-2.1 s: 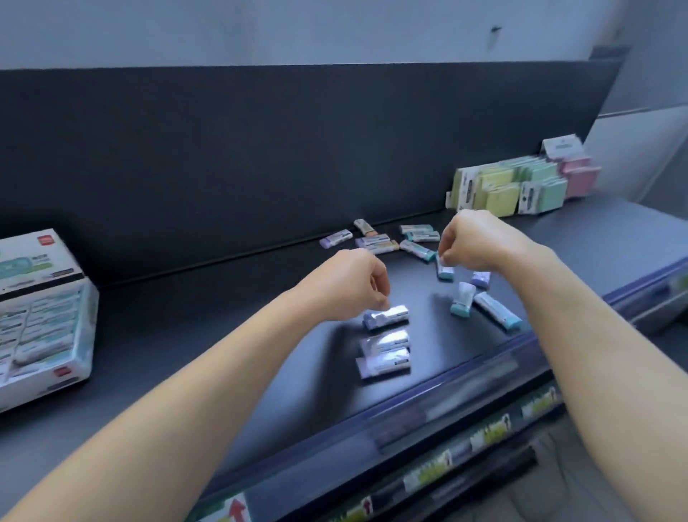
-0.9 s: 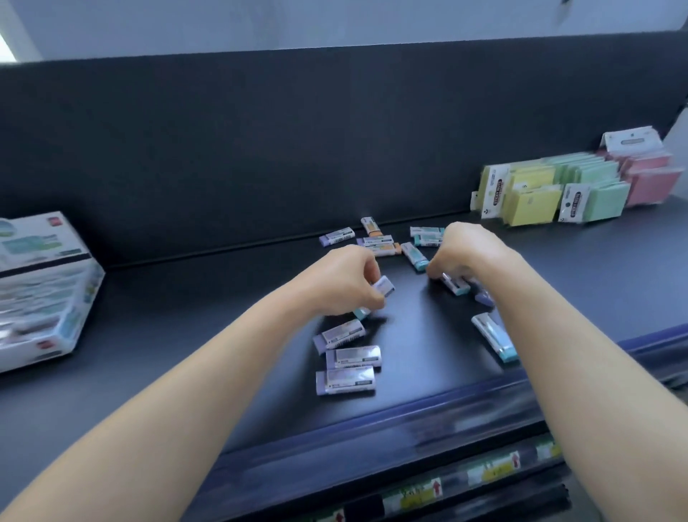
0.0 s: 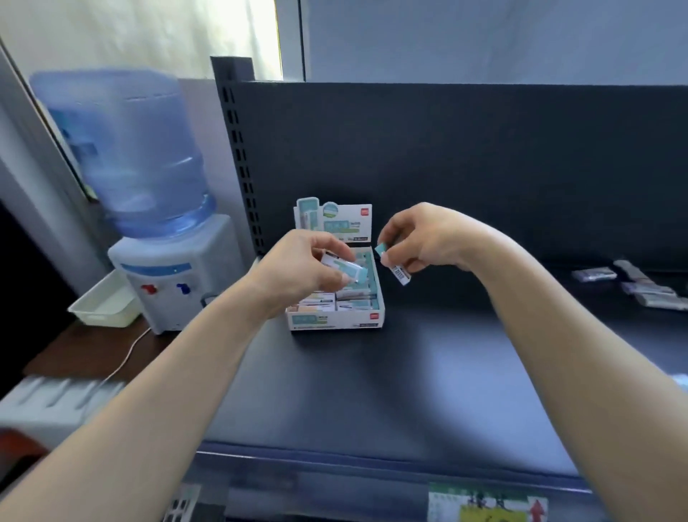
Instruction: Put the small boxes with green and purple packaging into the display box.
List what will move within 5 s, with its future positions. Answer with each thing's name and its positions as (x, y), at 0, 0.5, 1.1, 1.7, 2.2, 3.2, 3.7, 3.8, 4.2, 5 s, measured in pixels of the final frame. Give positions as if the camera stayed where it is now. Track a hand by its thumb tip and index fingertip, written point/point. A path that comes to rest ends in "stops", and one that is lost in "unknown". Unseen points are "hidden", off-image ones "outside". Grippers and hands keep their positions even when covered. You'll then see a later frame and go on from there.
small green-and-white box: (344, 267) (332, 273) (341, 287) (354, 305) (352, 306) (353, 307) hidden hidden hidden hidden
small green-and-white box: (394, 266) (378, 250) (362, 263) (368, 277) (355, 290) (353, 295) (354, 302) stops
left hand: (349, 282)/(356, 264) (345, 278)/(340, 266) (349, 296)/(343, 283) (344, 305)/(354, 295) (333, 302)/(344, 298) (330, 305)/(338, 297) (326, 303)/(335, 300) (327, 307)/(335, 303) (329, 309)/(334, 305) (320, 308)/(334, 308)
right hand: (382, 263)/(378, 252) (371, 242)/(366, 234) (372, 265)/(357, 260) (378, 279)/(367, 272) (360, 292)/(358, 285) (357, 295)/(356, 286) (355, 298)/(353, 291) (349, 297)/(351, 292) (340, 307)/(349, 304) (344, 300)/(341, 294)

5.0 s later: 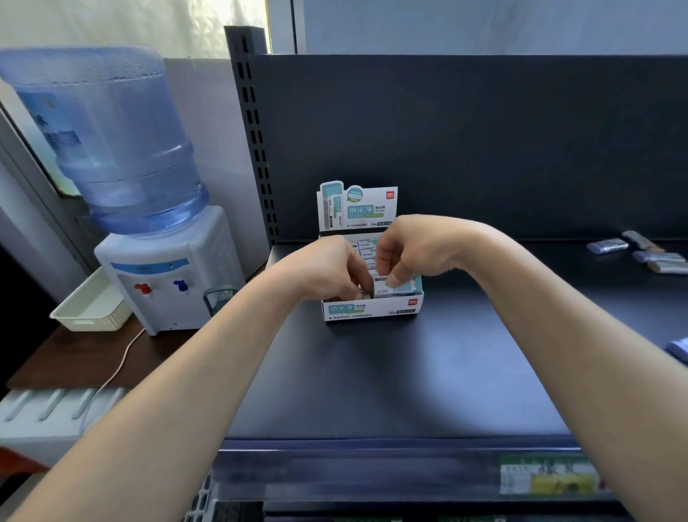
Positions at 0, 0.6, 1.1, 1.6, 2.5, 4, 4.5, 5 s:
small purple-and-white box: hidden hidden hidden outside outside (345, 261) (344, 253) (348, 246)
small purple-and-white box: hidden hidden hidden hidden outside (346, 234) stops
left hand: (360, 293)/(376, 292) (361, 294)/(373, 294) (406, 252)/(414, 255) outside outside (349, 269)/(343, 260) (335, 250)/(336, 240) (341, 231)/(344, 225)
right hand: (385, 283)/(384, 277) (388, 290)/(383, 284) (441, 258)/(431, 258) outside outside (356, 223)/(360, 224) (361, 223)/(368, 228) (405, 209)/(406, 223)

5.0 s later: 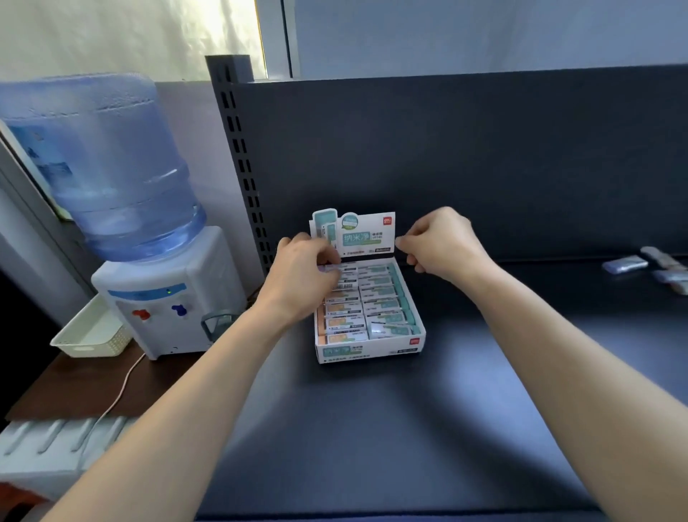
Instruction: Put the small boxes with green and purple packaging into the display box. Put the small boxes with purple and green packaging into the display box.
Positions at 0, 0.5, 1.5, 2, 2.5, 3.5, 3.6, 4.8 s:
small purple-and-white box: (625, 265) (615, 267) (597, 271) (577, 270) (410, 258) (344, 294) (343, 296) hidden
small purple-and-white box: (672, 276) (669, 276) (664, 278) (645, 278) (476, 235) (353, 278) (353, 279) hidden
left hand: (334, 262)/(338, 254) (563, 266)/(567, 267) (613, 276)/(602, 262) (591, 274)/(597, 268) (413, 267)/(418, 256) (338, 302)/(334, 293) (336, 307)/(331, 293) (575, 295)/(584, 293)
right hand: (402, 236)/(405, 250) (609, 262)/(611, 268) outside/(678, 269) (648, 278)/(649, 277) (483, 241)/(477, 237) (362, 280)/(349, 272) (362, 279)/(348, 273) (604, 288)/(591, 291)

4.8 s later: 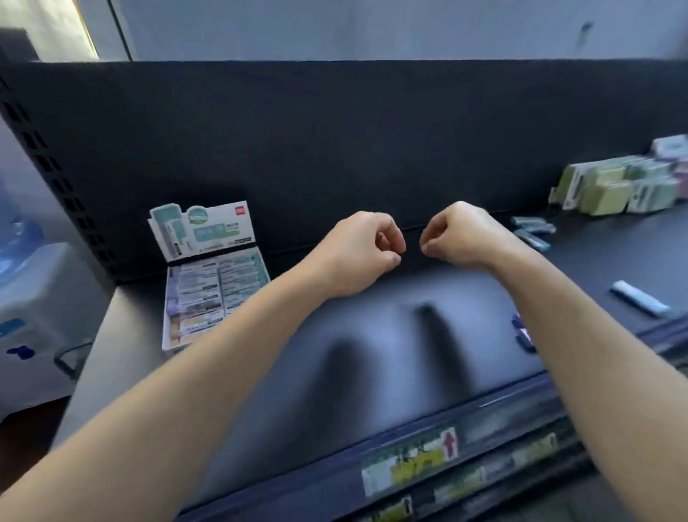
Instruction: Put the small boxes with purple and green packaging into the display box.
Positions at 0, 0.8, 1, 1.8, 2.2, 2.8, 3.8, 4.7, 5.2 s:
small purple-and-white box: hidden (550, 310) (550, 303) (263, 290) (198, 317) (201, 318) hidden hidden hidden
small green-and-white box: (640, 298) outside outside (361, 263) (222, 284) (166, 309) hidden hidden hidden
small purple-and-white box: (548, 336) (548, 336) (548, 336) hidden hidden hidden hidden (533, 298) (459, 279)
small orange-and-white box: (506, 246) (506, 246) (506, 246) (506, 246) (506, 246) (506, 246) (506, 246) (506, 246) (474, 251)
left hand: (397, 254)/(403, 251) (556, 313)/(561, 310) (556, 310)/(560, 306) (262, 302)/(269, 293) (198, 321)/(185, 313) (190, 304)/(192, 302) (338, 274)/(345, 271) (540, 301)/(535, 293) (465, 283)/(467, 279)
right hand: (426, 245)/(418, 250) (634, 295)/(634, 287) (626, 293)/(610, 287) (335, 245)/(335, 233) (259, 255)/(250, 250) (252, 280)/(236, 275) (377, 253)/(372, 257) (543, 244)/(531, 237) (487, 250)/(479, 250)

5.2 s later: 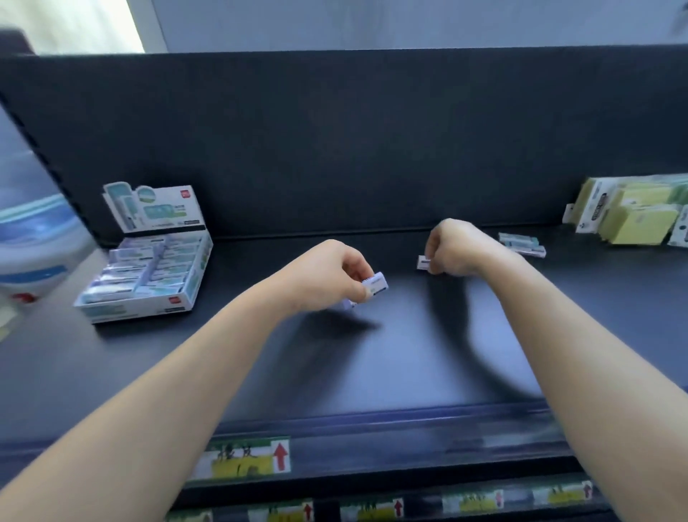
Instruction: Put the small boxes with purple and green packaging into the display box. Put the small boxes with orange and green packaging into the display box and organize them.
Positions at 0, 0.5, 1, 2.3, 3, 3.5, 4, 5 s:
small purple-and-white box: (367, 290) (175, 275) (70, 271) (149, 246) (180, 248) hidden hidden hidden
small orange-and-white box: (428, 264) (240, 233) (154, 244) (178, 237) stops
small orange-and-white box: (456, 231) (456, 231) (456, 231) (456, 231) (456, 231) (456, 231) (456, 231) (424, 217)
small green-and-white box: (503, 261) (503, 261) (503, 261) (503, 261) (503, 261) (503, 261) (503, 261) (472, 233)
left hand: (367, 294)/(374, 291) (180, 283)/(186, 268) (76, 267)/(69, 250) (155, 247)/(140, 237) (169, 234)/(173, 233) (244, 224)/(242, 227) (439, 232)/(436, 236) (420, 227)/(425, 215)
right hand: (436, 265)/(434, 264) (238, 232)/(223, 220) (146, 245)/(138, 231) (186, 231)/(177, 230) (204, 211)/(200, 212) (298, 231)/(296, 234) (515, 244)/(504, 245) (470, 236)/(478, 241)

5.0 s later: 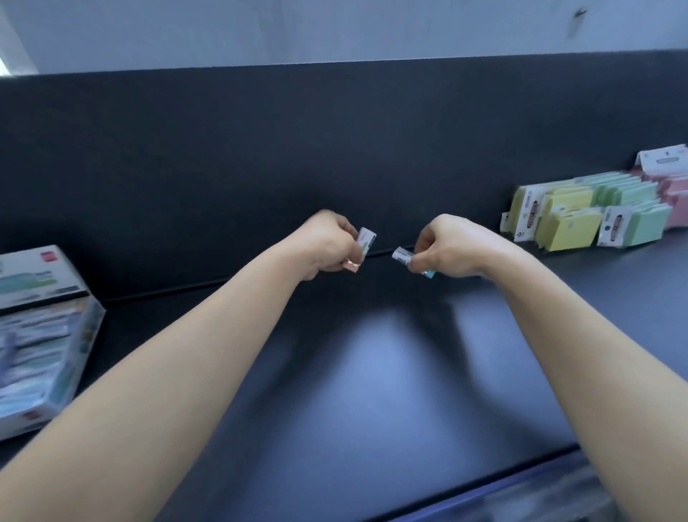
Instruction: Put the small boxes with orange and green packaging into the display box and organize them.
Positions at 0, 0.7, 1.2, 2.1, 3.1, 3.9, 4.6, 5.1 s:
small orange-and-white box: (360, 249) outside outside (27, 365) hidden hidden hidden hidden
small green-and-white box: (413, 262) (61, 290) (27, 347) hidden hidden hidden hidden hidden
small green-and-white box: (456, 270) (456, 270) (456, 270) (456, 270) (456, 270) (461, 276) (312, 289) (12, 359)
small green-and-white box: (450, 258) (450, 258) (450, 258) (450, 258) (450, 258) (464, 255) (352, 273) (123, 320)
left hand: (356, 261)/(360, 248) outside outside (35, 355)/(9, 357) (406, 269)/(409, 272) (457, 282)/(454, 271) (315, 307)/(317, 293) (33, 377)/outside
right hand: (411, 266)/(420, 269) (49, 298)/(64, 293) (27, 352)/(30, 337) (60, 297)/(57, 299) (477, 256)/(459, 261) (465, 260)/(458, 250) (366, 269)/(349, 271) (138, 320)/(130, 286)

